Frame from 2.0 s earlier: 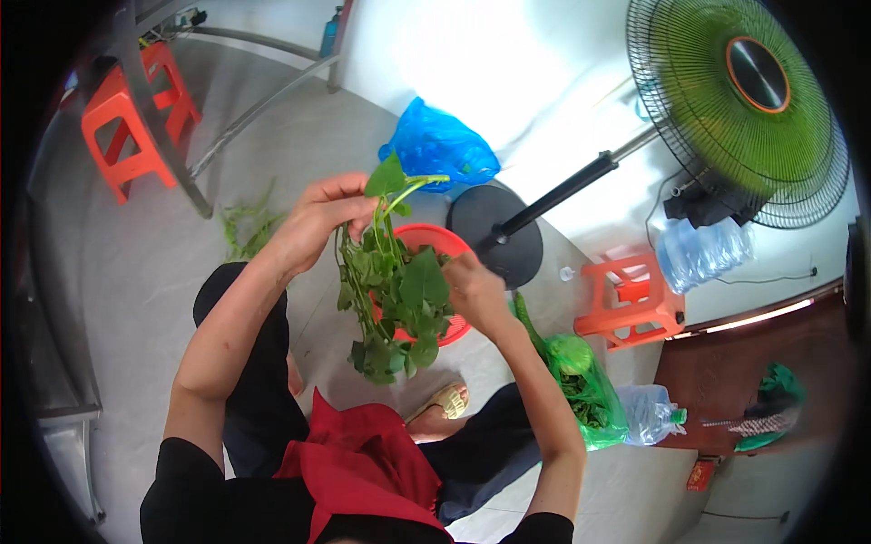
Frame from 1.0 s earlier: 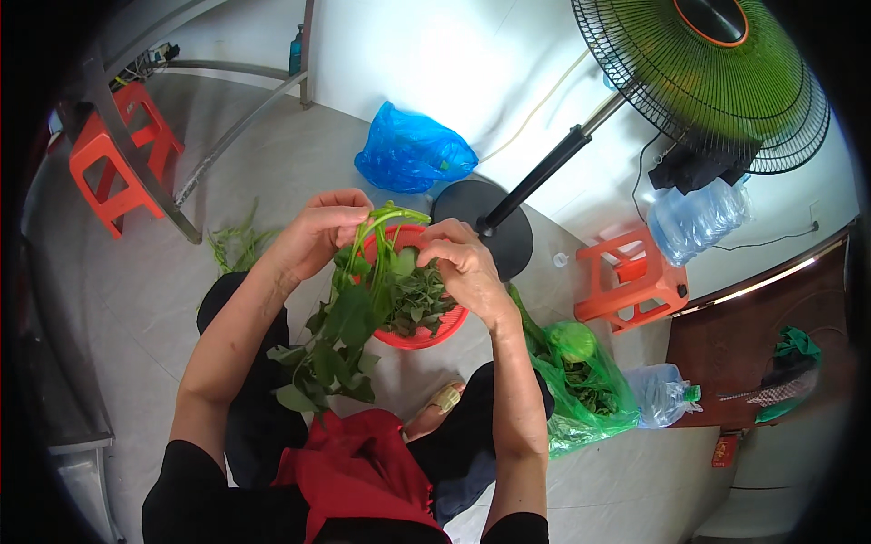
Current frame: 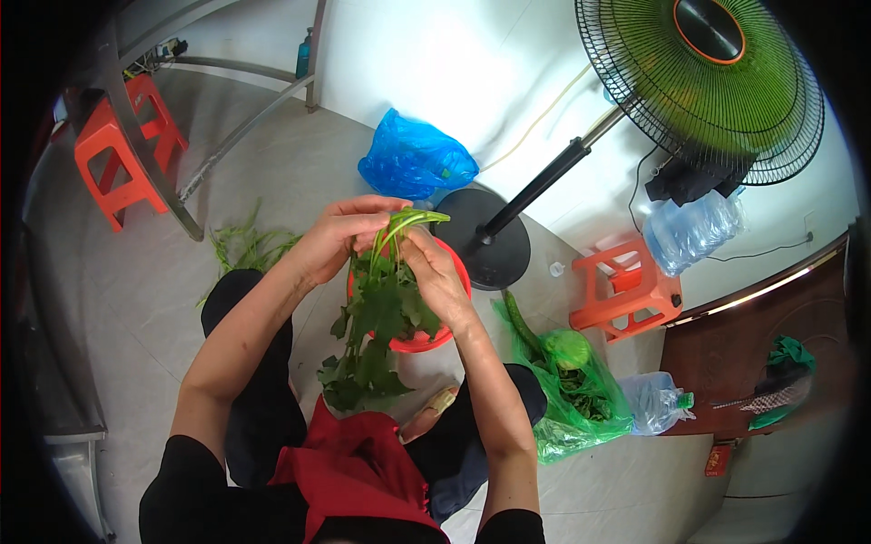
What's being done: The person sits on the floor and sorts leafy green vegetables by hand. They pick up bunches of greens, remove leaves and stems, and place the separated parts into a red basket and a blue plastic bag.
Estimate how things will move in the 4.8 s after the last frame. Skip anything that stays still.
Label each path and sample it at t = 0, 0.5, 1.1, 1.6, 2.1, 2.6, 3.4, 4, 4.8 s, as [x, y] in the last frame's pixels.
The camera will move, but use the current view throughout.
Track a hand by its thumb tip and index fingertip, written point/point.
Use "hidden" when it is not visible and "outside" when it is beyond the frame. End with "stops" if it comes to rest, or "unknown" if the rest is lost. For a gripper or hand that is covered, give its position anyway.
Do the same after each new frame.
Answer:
bunch of leafy green vines: [377, 299] [371, 306] [372, 301] [342, 275] [363, 275] [369, 274] [360, 275] [367, 271] [354, 286]
left hand: [386, 216]/[405, 209] [386, 231]/[401, 222] [374, 217]/[387, 211] [323, 188]/[333, 181] [367, 223]/[371, 212] [370, 227]/[371, 220] [363, 214]/[363, 208] [352, 196]/[354, 195] [331, 205]/[331, 185]
right hand: [405, 243]/[393, 234] [429, 232]/[412, 237] [434, 238]/[427, 240] [431, 261]/[436, 263] [376, 242]/[372, 242] [431, 230]/[428, 225] [393, 247]/[392, 241] [495, 220]/[490, 219] [376, 269]/[369, 271]

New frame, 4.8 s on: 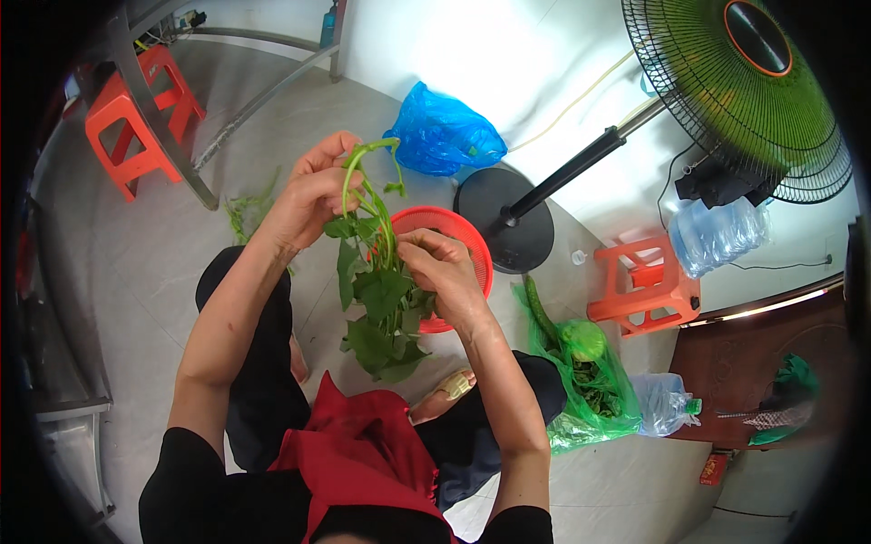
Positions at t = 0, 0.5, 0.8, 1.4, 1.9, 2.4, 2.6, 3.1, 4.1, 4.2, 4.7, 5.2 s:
bunch of leafy green vines: [378, 265] [369, 254] [393, 260] [408, 262] [406, 260] [387, 229] [346, 221] [375, 234] [392, 248] [393, 250] [391, 254] [407, 262]
left hand: [358, 177]/[359, 156] [379, 188]/[366, 202] [378, 173]/[368, 196] [383, 172]/[381, 193] [376, 172]/[383, 183] [352, 150]/[354, 164] [326, 145]/[328, 158] [359, 158]/[356, 170] [381, 168]/[369, 183] [382, 167]/[372, 183] [395, 172]/[392, 184] [413, 184]/[408, 196]
right hand: [402, 248]/[395, 250] [438, 236]/[432, 241] [467, 217]/[459, 218] [452, 229]/[429, 229] [447, 222]/[433, 232] [506, 220]/[503, 218] [496, 218]/[486, 221] [432, 229]/[422, 234] [458, 215]/[454, 222] [480, 208]/[472, 217] [453, 220]/[453, 212] [416, 215]/[414, 210]

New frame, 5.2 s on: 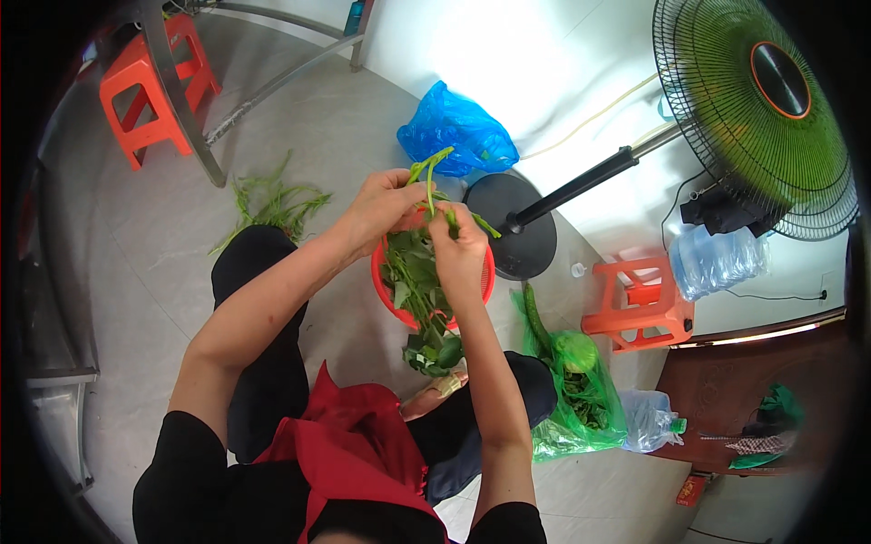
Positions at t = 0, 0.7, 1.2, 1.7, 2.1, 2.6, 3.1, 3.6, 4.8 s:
bunch of leafy green vines: [419, 258] [384, 237] [405, 233] [403, 235] [399, 238] [404, 229] [412, 231] [399, 229] [411, 270]
left hand: [434, 183]/[428, 194] [395, 161]/[388, 169] [419, 173]/[412, 188] [422, 191]/[417, 204] [408, 174]/[410, 185] [410, 184]/[410, 179] [417, 193]/[400, 181] [397, 181]/[390, 174] [421, 174]/[423, 196]
right hand: [432, 213]/[431, 208] [542, 233]/[528, 231] [406, 243]/[407, 228] [410, 258]/[415, 252] [456, 238]/[456, 239] [410, 236]/[418, 232] [420, 235]/[425, 235] [509, 230]/[499, 227] [401, 247]/[399, 239]

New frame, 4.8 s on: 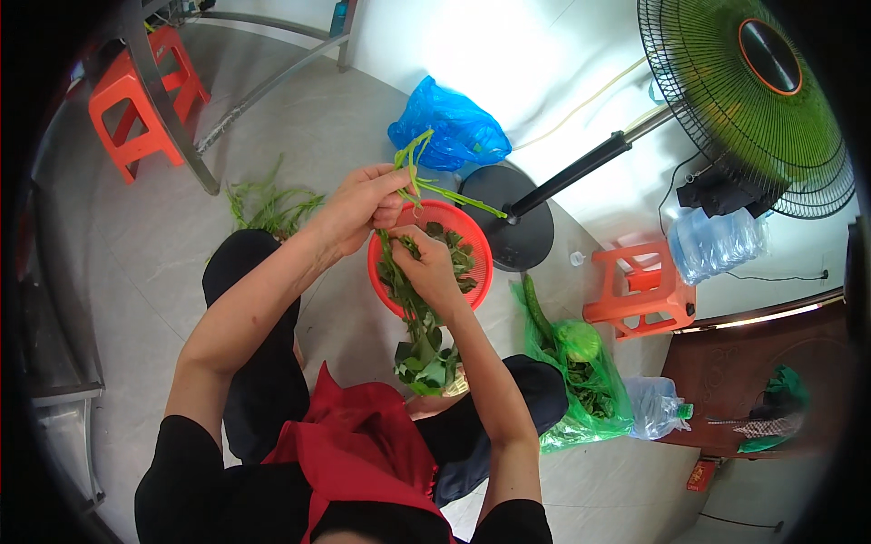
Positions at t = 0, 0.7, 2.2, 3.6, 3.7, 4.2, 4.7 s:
bunch of leafy green vines: [406, 265] [405, 263] [380, 250] [425, 214] [428, 214] [411, 210] [416, 199]
left hand: [410, 168]/[413, 190] [398, 165]/[405, 186] [394, 164]/[391, 178] [435, 184]/[435, 187] [437, 185]/[437, 188] [418, 160]/[413, 166] [439, 171]/[438, 174]
right hand: [395, 243]/[393, 235] [487, 225]/[481, 218] [392, 282]/[389, 267] [442, 212]/[435, 211] [447, 207]/[435, 207] [524, 190]/[516, 188] [442, 203]/[443, 203]

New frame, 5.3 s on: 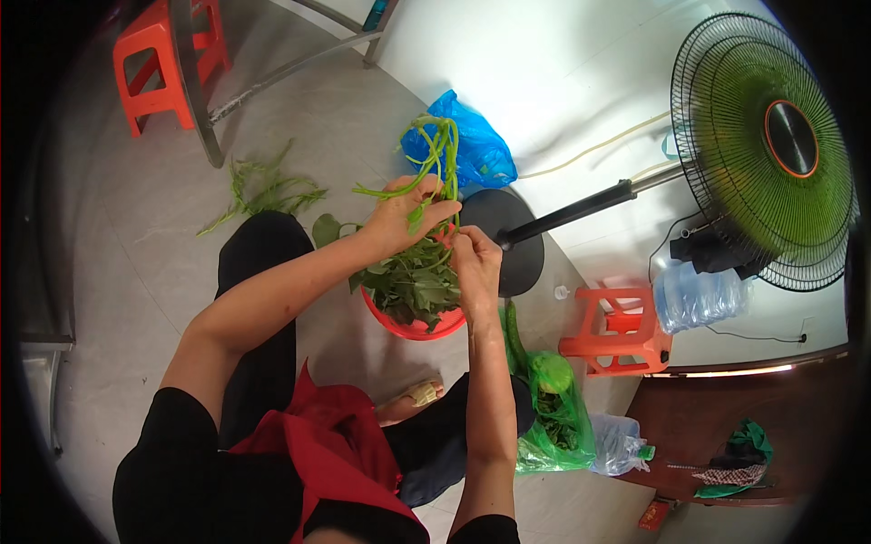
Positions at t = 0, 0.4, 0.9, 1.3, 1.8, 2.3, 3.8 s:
bunch of leafy green vines: [418, 231] [425, 238] [378, 208] [417, 241] [424, 248] [418, 234] [426, 204]
left hand: [456, 208]/[443, 209] [454, 212]/[439, 215] [426, 180]/[413, 190] [453, 210]/[442, 219] [456, 210]/[445, 219] [441, 175]/[430, 179] [396, 143]/[402, 157]
right hand: [461, 237]/[448, 238] [477, 228]/[464, 229] [528, 244]/[518, 242] [444, 231]/[459, 230] [472, 230]/[470, 227] [442, 241]/[434, 230] [551, 251]/[546, 253]

